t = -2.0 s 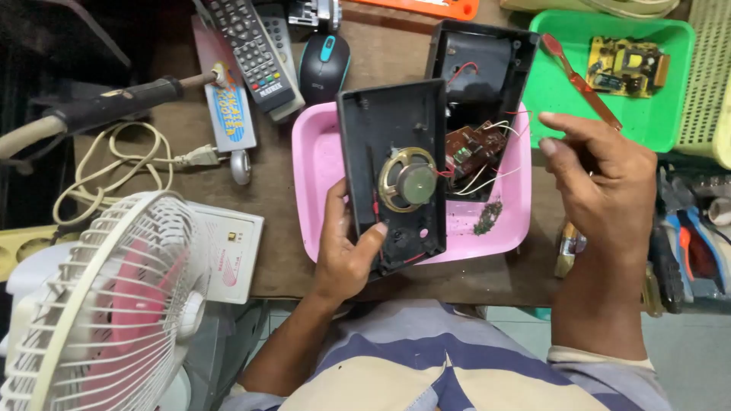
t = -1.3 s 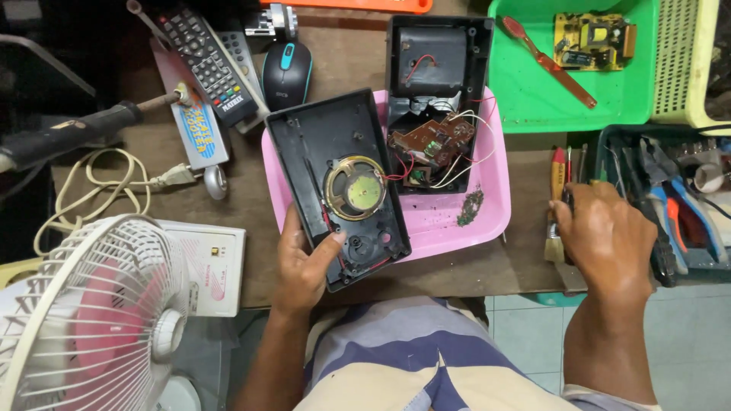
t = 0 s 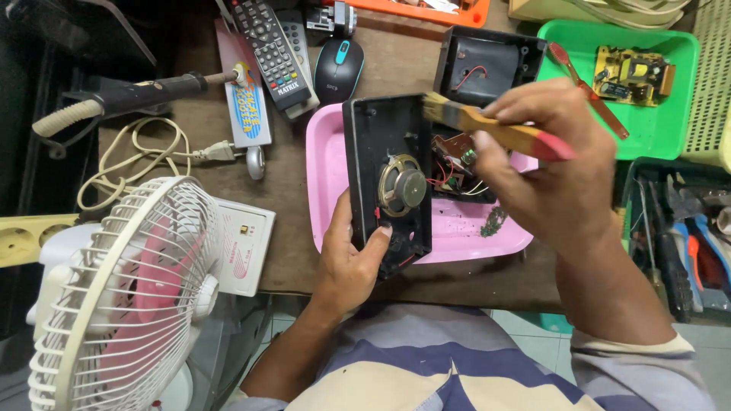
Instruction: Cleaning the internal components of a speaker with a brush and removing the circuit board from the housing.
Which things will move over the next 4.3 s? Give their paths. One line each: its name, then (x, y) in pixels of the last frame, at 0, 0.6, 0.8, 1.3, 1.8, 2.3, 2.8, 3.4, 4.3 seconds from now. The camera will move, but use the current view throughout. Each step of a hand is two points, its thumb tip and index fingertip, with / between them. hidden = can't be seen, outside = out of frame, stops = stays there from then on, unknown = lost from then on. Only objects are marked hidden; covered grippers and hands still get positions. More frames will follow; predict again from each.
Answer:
wooden paintbrush with red tip: (498, 128) (428, 108) (422, 101) (432, 89) (429, 100) (437, 103) (437, 112) (448, 94) (433, 119)
left hand: (385, 224)/(380, 179) (378, 218)/(373, 171) (376, 218)/(368, 170) (378, 220)/(371, 172) (379, 218)/(370, 169) (378, 216)/(374, 170) (379, 214)/(377, 173) (375, 214)/(371, 171) (378, 212)/(373, 167)
right hand: (483, 129)/(507, 121) (421, 115)/(434, 116) (416, 107)/(423, 100) (429, 106)/(437, 97) (429, 118)/(436, 110) (430, 101)/(438, 98) (426, 118)/(423, 117) (436, 106)/(445, 102) (418, 127)/(435, 123)

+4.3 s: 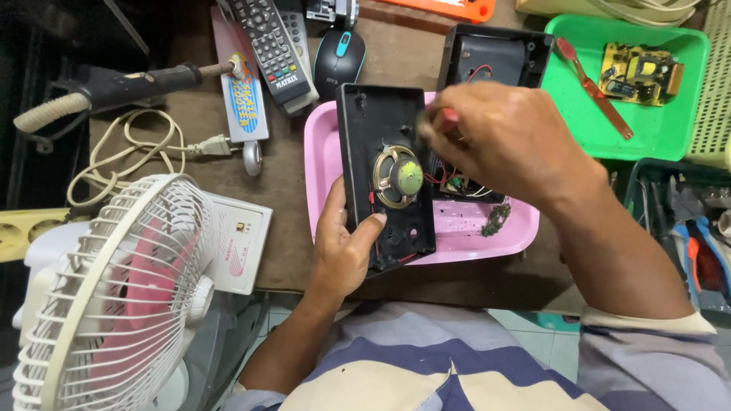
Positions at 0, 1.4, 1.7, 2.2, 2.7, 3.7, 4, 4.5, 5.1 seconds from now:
wooden paintbrush with red tip: (440, 120) (445, 111) (448, 119) (463, 228) (461, 208) (501, 203) (471, 224) (468, 207) (495, 220)
right hand: (422, 126)/(440, 122) (420, 121)/(420, 114) (428, 119)/(434, 115) (447, 238)/(453, 225) (449, 212)/(450, 204) (477, 208)/(474, 198) (457, 231)/(460, 227) (449, 211)/(458, 221) (475, 221)/(466, 216)

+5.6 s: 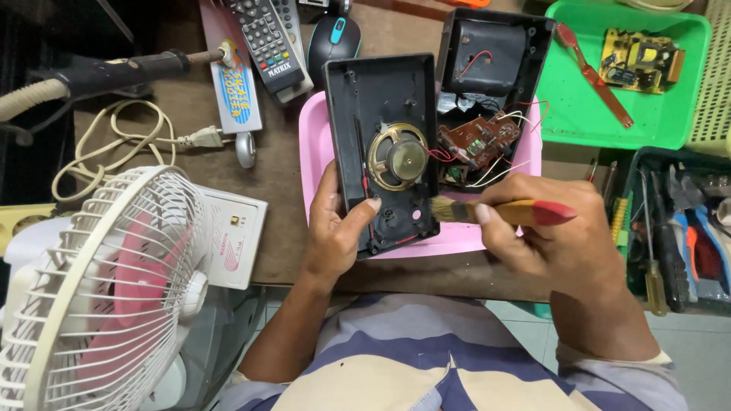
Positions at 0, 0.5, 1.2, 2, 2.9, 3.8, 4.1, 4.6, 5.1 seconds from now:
black housing panel with round speaker: (383, 154) (387, 155) (388, 157) (392, 163) (394, 171) (397, 168) stops
wooden paintbrush with red tip: (504, 212) (490, 186) (499, 196) (489, 97) (419, 133) (485, 188) (426, 240) (439, 237) (485, 217)
left hand: (375, 197)/(370, 155) (376, 199)/(373, 157) (378, 196)/(376, 156) (377, 202)/(376, 162) (374, 206)/(375, 155) (371, 207)/(376, 164) (372, 205)/(377, 166) stops
right hand: (483, 204)/(483, 208) (468, 189)/(476, 203) (470, 194)/(479, 187) (460, 90)/(470, 84) (395, 148)/(390, 141) (451, 191)/(455, 199) (407, 250)/(406, 250) (416, 248)/(412, 239) (453, 225)/(469, 222)

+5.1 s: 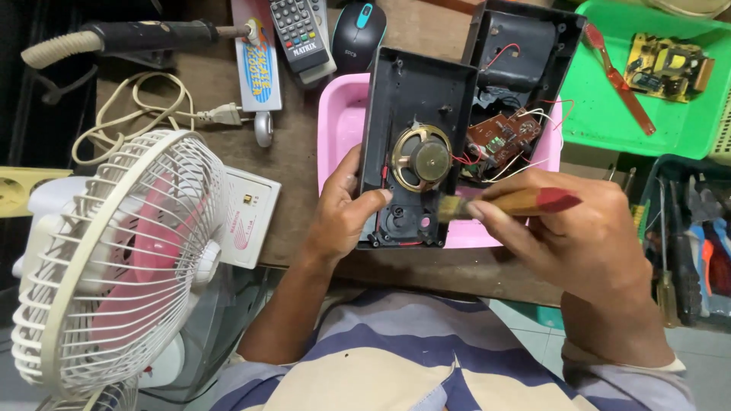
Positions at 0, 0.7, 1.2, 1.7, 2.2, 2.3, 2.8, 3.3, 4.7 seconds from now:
black housing panel with round speaker: (417, 150) (423, 151) (419, 148) (413, 145) (415, 142) (416, 142) (408, 140) (407, 135) (412, 138)
wooden paintbrush with red tip: (507, 204) (460, 234) (443, 227) (452, 192) (466, 207) (505, 196) (525, 182) (493, 195) (468, 195)
left hand: (388, 191)/(397, 156) (392, 194)/(401, 160) (389, 190)/(397, 150) (386, 188)/(394, 151) (386, 186)/(395, 147) (386, 187)/(395, 148) (382, 180)/(388, 139) (384, 177)/(385, 130) (386, 180)/(394, 143)
right hand: (473, 211)/(490, 209) (461, 236)/(438, 228) (448, 233)/(432, 224) (442, 208)/(460, 201) (455, 232)/(453, 228) (492, 208)/(493, 213) (502, 193)/(501, 182) (472, 204)/(474, 195) (447, 207)/(467, 202)

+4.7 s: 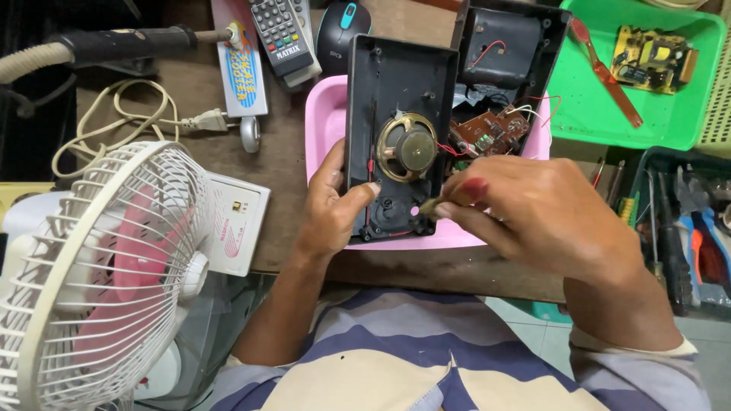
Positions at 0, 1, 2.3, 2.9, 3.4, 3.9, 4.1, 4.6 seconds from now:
black housing panel with round speaker: (400, 139) (402, 138) (402, 142) (407, 148) (408, 154) (411, 158) (410, 160) (406, 163)
wooden paintbrush with red tip: (457, 196) (527, 195) (511, 148) (584, 102) (490, 93) (530, 84) (497, 94) (474, 83)
left hand: (375, 183)/(382, 145) (375, 184)/(375, 141) (379, 187)/(378, 143) (380, 192)/(382, 146) (382, 195)/(390, 155) (386, 198)/(395, 157) (385, 200)/(393, 163) (383, 200)/(391, 163)
right hand: (437, 210)/(457, 204) (509, 203)/(507, 200) (488, 146)/(502, 137) (559, 96)/(577, 81) (471, 113)/(471, 85) (498, 90)/(506, 70) (475, 108)/(472, 87) (451, 89)/(451, 77)

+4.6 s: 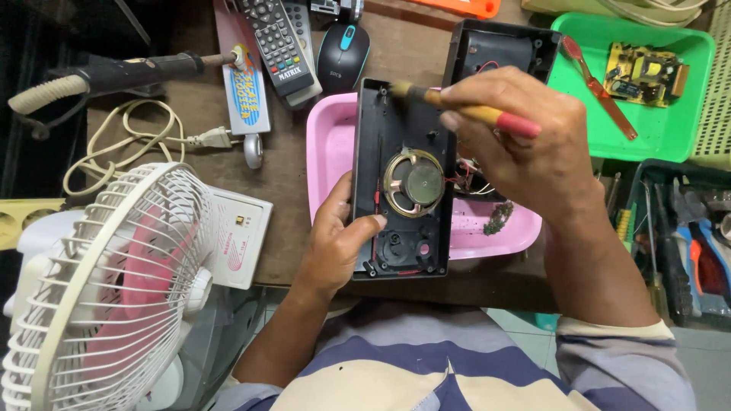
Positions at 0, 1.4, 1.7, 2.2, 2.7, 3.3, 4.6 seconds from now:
black housing panel with round speaker: (403, 179) (402, 163) (398, 164) (396, 160) (396, 156) (403, 157) (388, 149)
wooden paintbrush with red tip: (464, 107) (448, 238) (472, 244) (519, 236) (497, 227) (431, 204) (539, 225)
left hand: (381, 215)/(388, 180) (373, 205)/(380, 170) (371, 205)/(379, 169) (371, 205)/(379, 165) (372, 199)/(377, 160) (376, 205)/(377, 160) (368, 197)/(369, 167)
right hand: (442, 113)/(442, 101) (430, 241)/(430, 228) (452, 254)/(448, 241) (493, 229)/(499, 229) (467, 225)/(485, 223) (419, 213)/(448, 214) (517, 234)/(511, 229)

